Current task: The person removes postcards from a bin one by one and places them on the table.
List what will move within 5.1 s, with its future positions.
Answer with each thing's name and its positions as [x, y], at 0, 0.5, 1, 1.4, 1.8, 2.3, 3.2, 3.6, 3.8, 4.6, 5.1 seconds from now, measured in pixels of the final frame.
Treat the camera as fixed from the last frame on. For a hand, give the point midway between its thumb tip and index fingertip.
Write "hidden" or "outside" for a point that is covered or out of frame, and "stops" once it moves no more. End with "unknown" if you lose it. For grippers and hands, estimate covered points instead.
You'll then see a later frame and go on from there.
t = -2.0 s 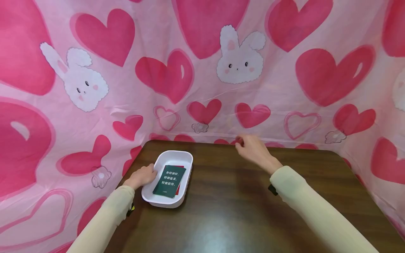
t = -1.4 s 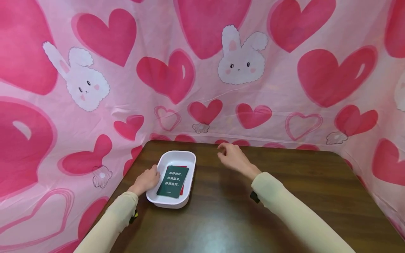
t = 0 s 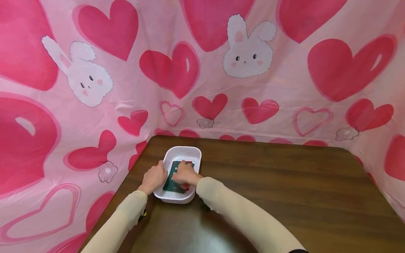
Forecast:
green postcard with three lines of small white text: [176, 176] [176, 176] [177, 176] [177, 176] [177, 176] [175, 176] [176, 173] [176, 173] [175, 173] [178, 170] [187, 163]
right hand: [178, 173] [179, 172] [182, 175] [182, 175] [183, 174] [181, 169] [183, 170] [183, 169] [182, 169] [187, 164] [196, 156]

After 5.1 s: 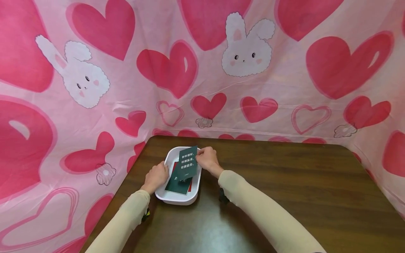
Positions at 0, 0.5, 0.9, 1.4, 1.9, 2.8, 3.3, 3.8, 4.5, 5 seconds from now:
green postcard with three lines of small white text: [187, 164] [196, 159] [203, 157] [214, 155] [223, 157] [224, 159] stops
right hand: [196, 156] [206, 152] [213, 150] [224, 151] [234, 154] [234, 155] [233, 157] stops

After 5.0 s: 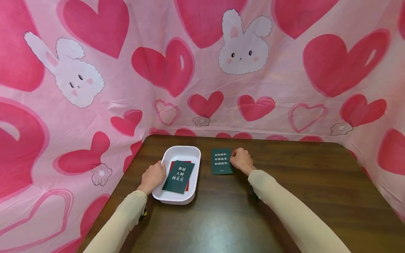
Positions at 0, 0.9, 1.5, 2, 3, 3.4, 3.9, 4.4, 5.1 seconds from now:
right hand: [232, 158] [225, 173] [224, 177] [223, 177] [217, 168] [221, 173] [221, 175] [222, 170] [213, 155]

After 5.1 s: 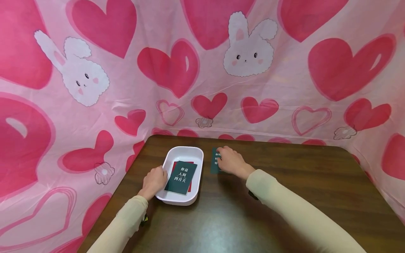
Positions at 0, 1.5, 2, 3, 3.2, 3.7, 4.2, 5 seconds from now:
right hand: [216, 156] [184, 171] [180, 175] [184, 170] [184, 167] [185, 166] [182, 172] [182, 166]

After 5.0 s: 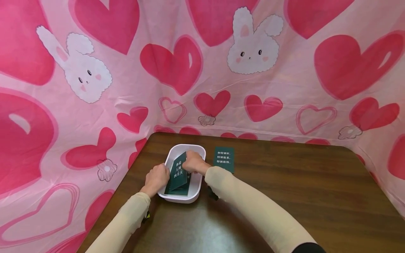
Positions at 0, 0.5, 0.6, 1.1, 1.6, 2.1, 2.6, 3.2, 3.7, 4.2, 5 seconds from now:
green postcard with large white text 你是人间四月天: [178, 171] [179, 168] [180, 167] [183, 164] [190, 157] [199, 149] [208, 144] [220, 144] [227, 148] [231, 154] [234, 158]
right hand: [184, 164] [185, 164] [186, 164] [190, 159] [196, 151] [206, 143] [217, 139] [230, 139] [239, 145] [241, 149] [244, 157]

